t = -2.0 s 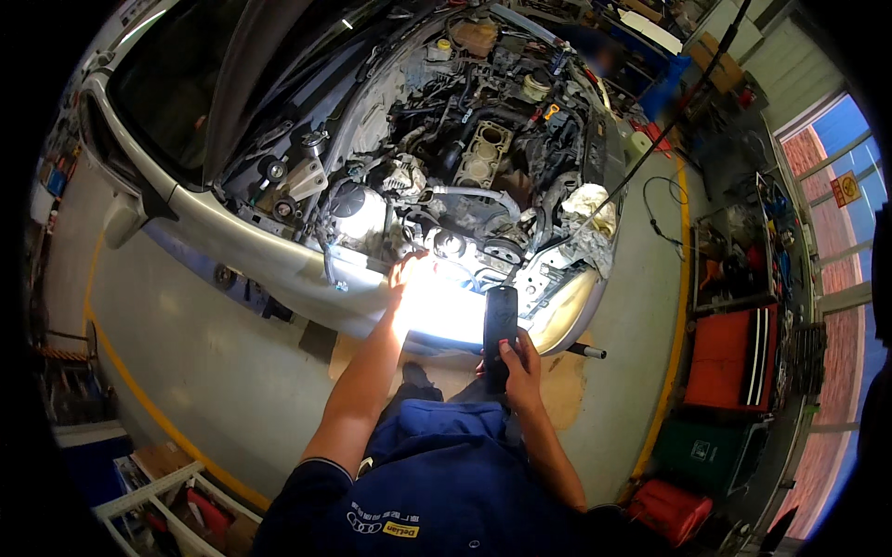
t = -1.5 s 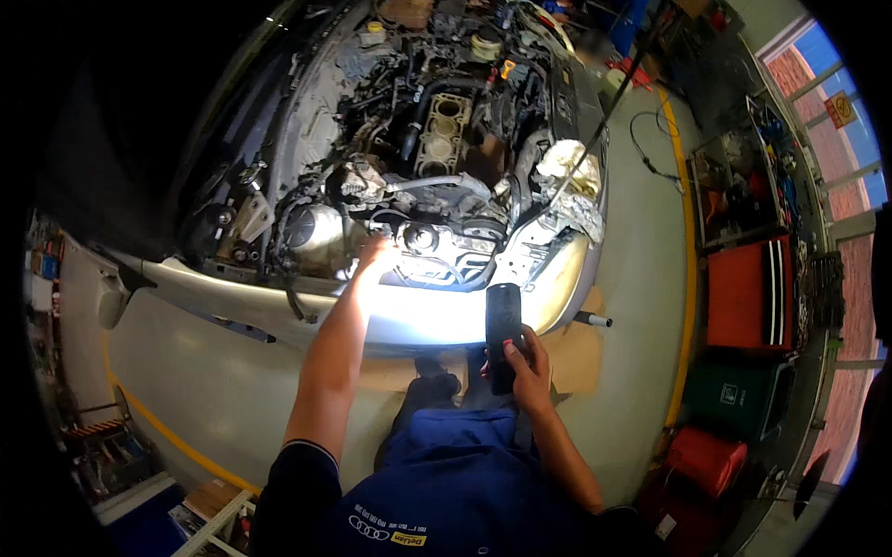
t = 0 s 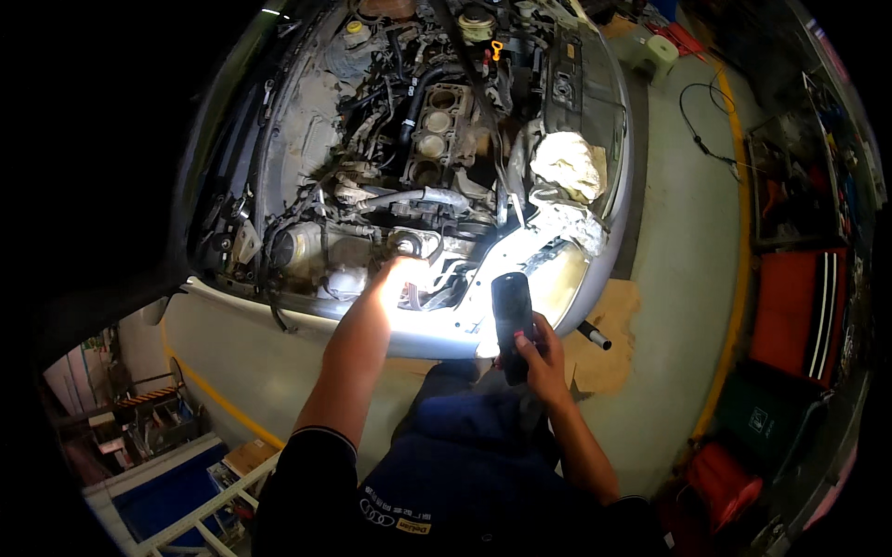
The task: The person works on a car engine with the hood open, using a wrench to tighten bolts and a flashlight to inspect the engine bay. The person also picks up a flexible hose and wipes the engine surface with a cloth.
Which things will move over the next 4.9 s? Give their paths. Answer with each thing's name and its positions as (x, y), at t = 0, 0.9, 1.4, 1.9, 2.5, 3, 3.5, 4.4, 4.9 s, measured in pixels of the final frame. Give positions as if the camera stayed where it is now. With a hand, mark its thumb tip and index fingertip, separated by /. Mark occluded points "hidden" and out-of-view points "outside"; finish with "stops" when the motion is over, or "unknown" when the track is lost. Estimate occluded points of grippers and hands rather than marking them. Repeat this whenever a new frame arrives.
black flashlight with red button: (514, 326) (515, 322) (517, 319) (527, 320) (491, 345) (489, 372) (468, 375) (468, 340) (470, 341)
left hand: (425, 282)/(428, 277) (425, 302)/(428, 299) (417, 301)/(421, 298) (417, 295)/(419, 294) (435, 250)/(432, 237) (455, 272)/(456, 245) (470, 266)/(484, 261) (456, 255)/(474, 253) (461, 253)/(478, 250)
right hand: (518, 336)/(517, 315) (522, 335)/(520, 313) (520, 331)/(519, 320) (530, 333)/(532, 309) (492, 355)/(493, 339) (487, 381)/(491, 361) (466, 390)/(472, 367) (473, 359)/(478, 332) (473, 358)/(478, 334)

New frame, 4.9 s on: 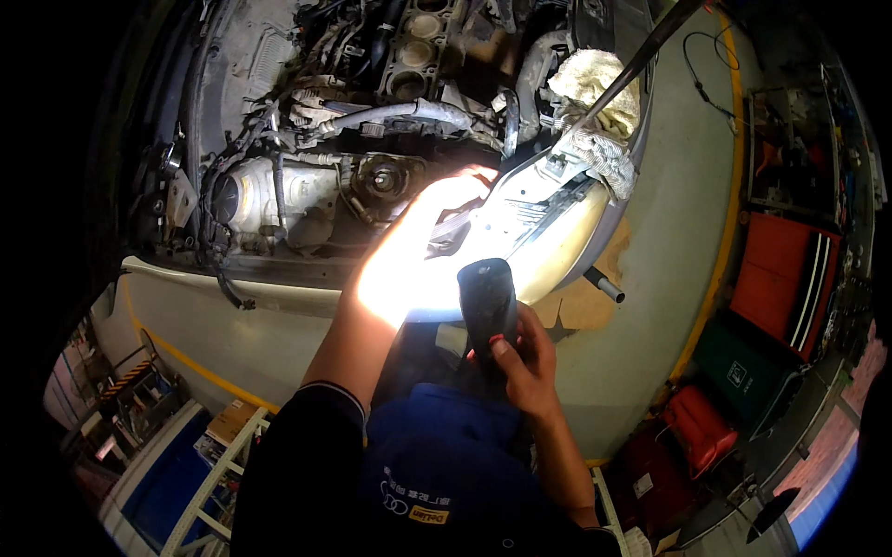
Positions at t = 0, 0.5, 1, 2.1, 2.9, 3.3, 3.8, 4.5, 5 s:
black flashlight with red button: (489, 313) (480, 294) (410, 189) (409, 192) (404, 183) (395, 198) (384, 197) (387, 172) (405, 145)
left hand: (477, 192)/(499, 188) (404, 235)/(413, 219) (371, 315)/(368, 302) unknown
right hand: (496, 339)/(498, 302) (485, 322)/(488, 285) (401, 237)/(420, 199) (433, 209)/(409, 175) (433, 198)/(411, 163) (419, 209)/(399, 181) (404, 212)/(387, 188) (401, 195)/(389, 159) (399, 181)/(405, 145)

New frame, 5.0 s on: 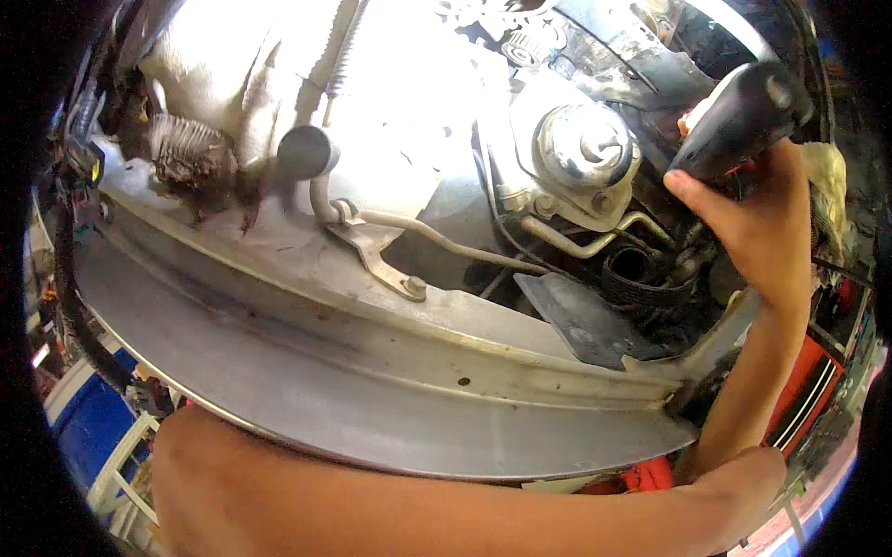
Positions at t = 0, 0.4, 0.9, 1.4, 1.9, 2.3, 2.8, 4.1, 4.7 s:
black flashlight with red button: (734, 125) (720, 126) (686, 150) (696, 145) (662, 119) (639, 145) (606, 129) (453, 95) (452, 106)
right hand: (675, 175)/(707, 116) (692, 165)/(708, 120) (667, 192)/(677, 141) (680, 168)/(694, 100) (643, 151)/(659, 108) (648, 185)/(656, 131) (547, 162)/(554, 127) (445, 208)/(461, 168) (480, 244)/(497, 209)

